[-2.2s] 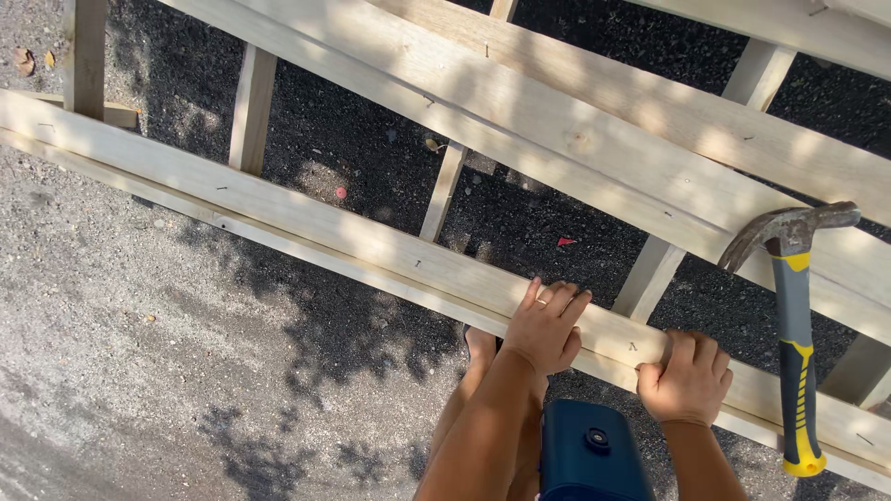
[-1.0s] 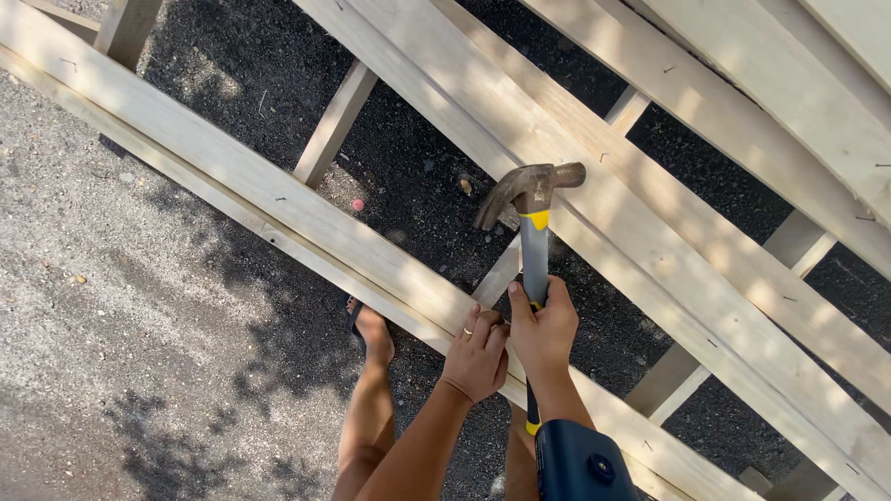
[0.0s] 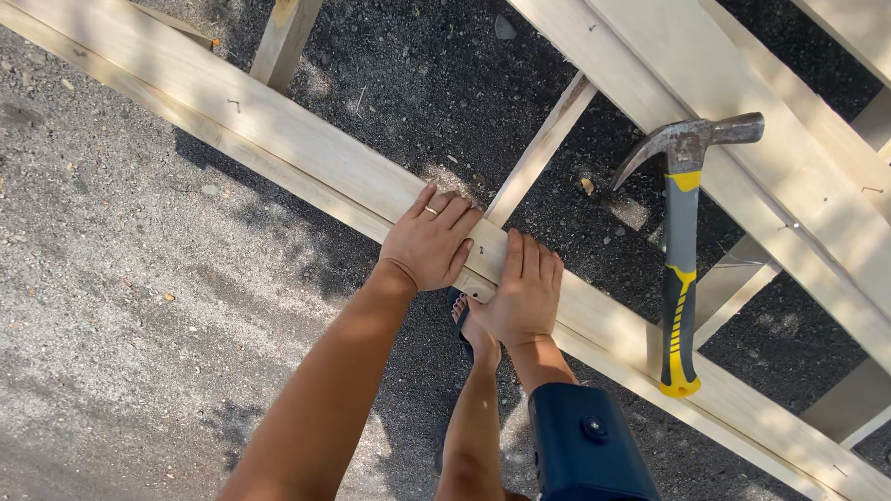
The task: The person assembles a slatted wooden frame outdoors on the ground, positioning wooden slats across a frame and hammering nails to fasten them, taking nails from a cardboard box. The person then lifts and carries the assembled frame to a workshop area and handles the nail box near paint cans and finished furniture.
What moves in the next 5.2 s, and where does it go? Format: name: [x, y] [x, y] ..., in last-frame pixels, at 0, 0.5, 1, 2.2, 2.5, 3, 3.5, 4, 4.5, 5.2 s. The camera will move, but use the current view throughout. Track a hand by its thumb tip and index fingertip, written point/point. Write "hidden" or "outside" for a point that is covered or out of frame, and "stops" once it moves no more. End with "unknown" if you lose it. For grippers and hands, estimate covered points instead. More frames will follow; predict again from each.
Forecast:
long pale wooden slat: [483, 249] [479, 243] [480, 242] [482, 256] [485, 262] [486, 261] [477, 237] [473, 229] [486, 236] [461, 217]
left hand: [470, 244]/[479, 209] [464, 233]/[477, 205] [468, 231]/[482, 203] [473, 249]/[486, 205] [474, 255]/[485, 210] [475, 253]/[487, 203] [463, 187]/[344, 227] [447, 179]/[333, 211] [442, 162]/[315, 201] [506, 204]/[378, 233]
right hand: [475, 295]/[513, 230] [474, 290]/[513, 227] [473, 289]/[512, 224] [473, 300]/[513, 234] [475, 304]/[515, 239] [476, 304]/[517, 239] [456, 260]/[506, 199] [462, 222]/[494, 177] [465, 295]/[523, 206] [467, 267]/[506, 183]

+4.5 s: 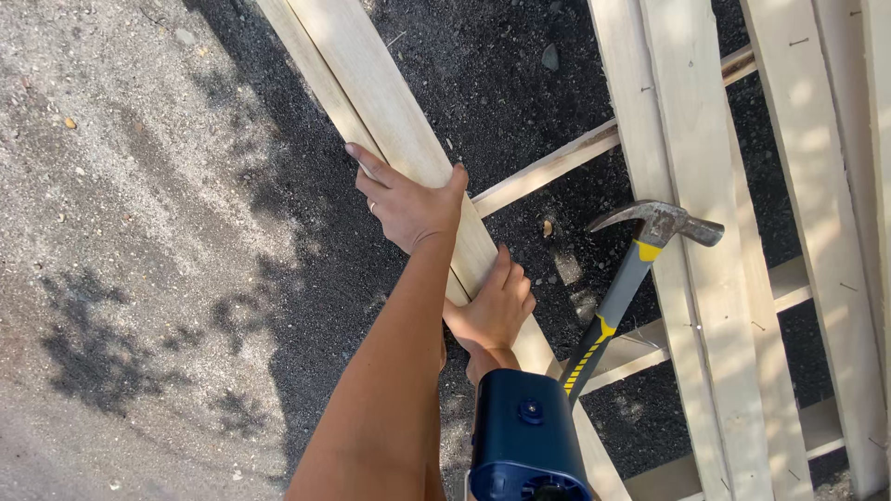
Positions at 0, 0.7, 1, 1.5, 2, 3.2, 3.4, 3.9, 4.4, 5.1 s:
long pale wooden slat: [466, 244] [453, 216] [451, 213] [452, 214] [576, 416] [576, 416] [576, 416] [576, 416] [576, 416] hidden
left hand: [461, 159]/[329, 129] [498, 224]/[372, 191] [495, 220]/[367, 189] [500, 221]/[365, 187] [501, 210]/[403, 127] unknown
right hand: [420, 285]/[506, 233] [434, 262]/[505, 207] [436, 255]/[506, 203] [430, 260]/[508, 205] [531, 249]/[613, 152] unknown

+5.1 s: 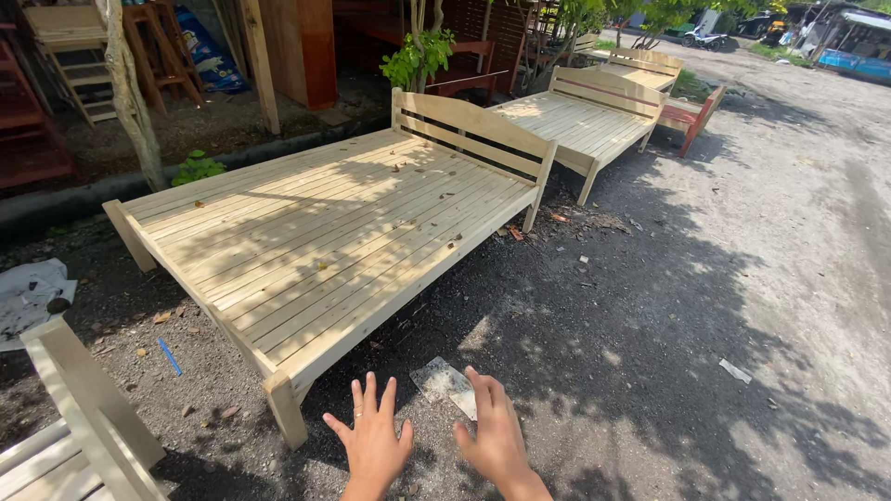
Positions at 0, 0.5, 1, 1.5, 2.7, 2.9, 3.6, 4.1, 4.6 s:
left hand: [406, 424]/[389, 378] [329, 373]/[300, 342] [233, 336]/[209, 312] [112, 289]/[95, 277] [4, 166]/outside [28, 136]/[19, 122] [20, 121]/[19, 111] [67, 87]/[65, 77] [84, 58]/[81, 49]
right hand: [458, 421]/[472, 363] [371, 339]/[373, 292] [251, 322]/[252, 285] [175, 266]/[174, 235] [66, 158]/[61, 137] [75, 150]/[73, 132] [74, 124]/[77, 103] [103, 97]/[108, 77] [100, 58]/[96, 39]

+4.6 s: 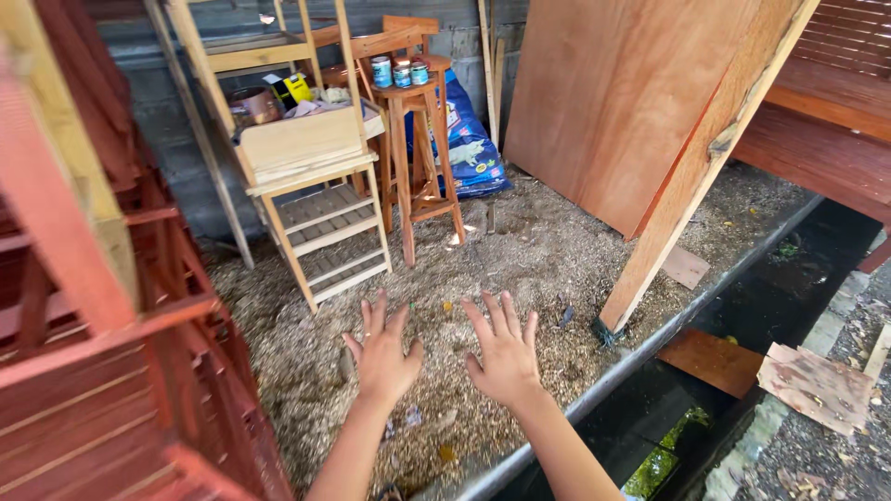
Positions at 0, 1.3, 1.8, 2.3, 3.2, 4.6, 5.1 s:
left hand: [417, 346]/[404, 307] [375, 179]/[361, 161] [379, 134]/[359, 112] [376, 120]/[365, 95] [412, 111]/[405, 91] [445, 116]/[441, 94] [459, 113]/[445, 91]
right hand: [470, 359]/[468, 298] [413, 162]/[410, 126] [404, 112]/[401, 78] [398, 90]/[393, 53] [432, 78]/[430, 44] [467, 91]/[471, 59] [466, 86]/[470, 54]

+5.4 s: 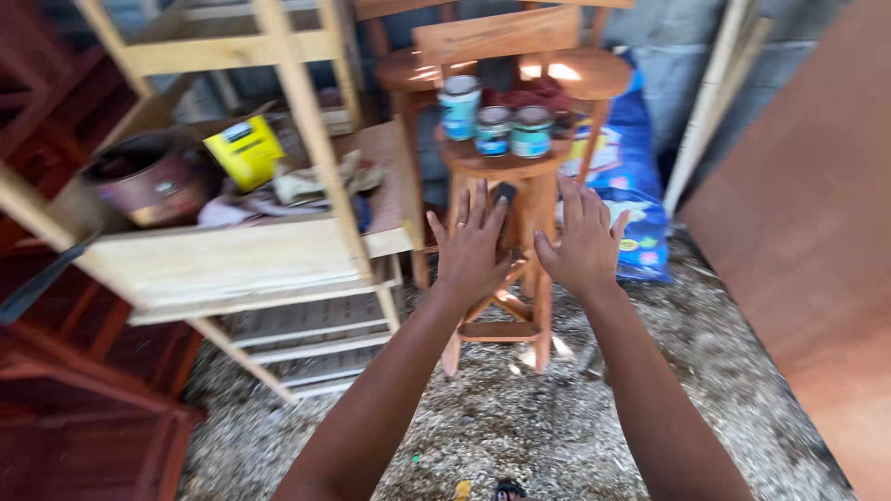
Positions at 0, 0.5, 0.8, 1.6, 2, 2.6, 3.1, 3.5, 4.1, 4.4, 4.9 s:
yellow cardboard nail box with open flaps: [246, 152] [246, 152] [246, 152] [217, 184] [166, 175] [142, 280] [169, 286] [189, 292] [236, 283] [253, 265] [240, 246]
small bunch of nails: hidden hidden hidden hidden hidden hidden hidden hidden [258, 249] [282, 231] [275, 208]
left hand: [504, 259]/[498, 200] [355, 293]/[338, 248] [292, 227]/[264, 194] [221, 228]/[219, 212] [173, 225]/[170, 205] [170, 338]/[169, 326] [182, 342]/[184, 325] [206, 331]/[208, 318] [238, 324]/[238, 310] [248, 306]/[250, 294] [242, 303]/[244, 276]
right hand: [516, 219]/[547, 134] [384, 258]/[385, 200] [358, 217]/[360, 166] [299, 180]/[291, 172] [348, 154]/[346, 147] [184, 309]/[175, 305] [196, 318]/[197, 317] [220, 298]/[210, 291] [263, 245]/[260, 242] [292, 217]/[286, 209] [287, 197]/[281, 191]

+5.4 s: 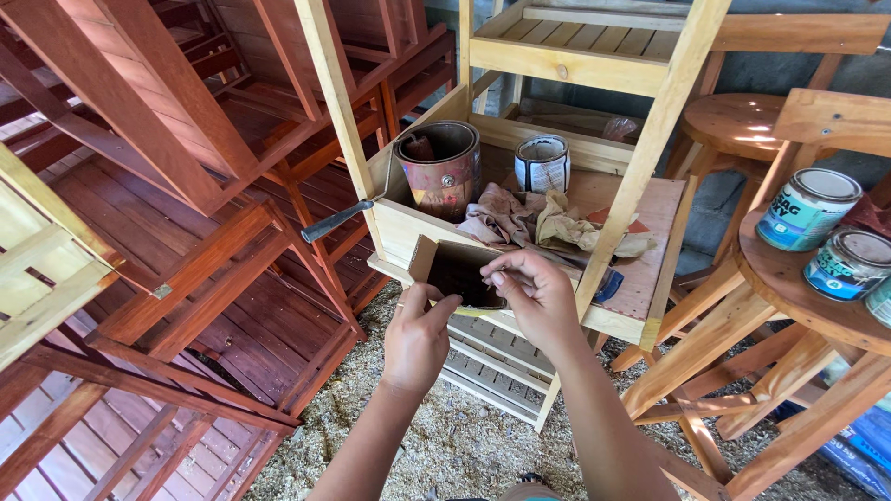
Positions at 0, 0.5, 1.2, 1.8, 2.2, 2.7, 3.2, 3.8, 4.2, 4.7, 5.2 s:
yellow cardboard nail box with open flaps: [464, 277] [455, 312] [372, 284] [391, 243] [420, 197] [402, 209] [392, 208] [424, 180] [482, 222] [491, 213] [491, 213]
crumpled pink rag: [501, 217] [501, 217] [518, 169] [567, 198] [578, 209] stops
small torn cardboard nail box: hidden hidden [505, 203] [505, 203] [505, 203] [498, 189] [504, 153] [536, 127] [542, 139] [436, 206] [374, 278]
left hand: [438, 317]/[458, 298] [435, 341]/[443, 330] [372, 325]/[366, 315] [389, 283]/[382, 271] [415, 230]/[409, 219] [398, 245]/[391, 234] [388, 245]/[382, 234] [420, 215]/[413, 205] [478, 240]/[480, 232] [387, 242]/[437, 227] [361, 297]/[391, 307]
right hand: [495, 274]/[491, 268] [512, 310]/[508, 301] [548, 167]/[559, 147] [588, 184]/[608, 170] [515, 227]/[532, 231] [490, 227]/[495, 209] [498, 204]/[503, 192] [519, 202]/[526, 190] [526, 226]/[530, 209] [446, 278]/[447, 260] [403, 331]/[382, 316]

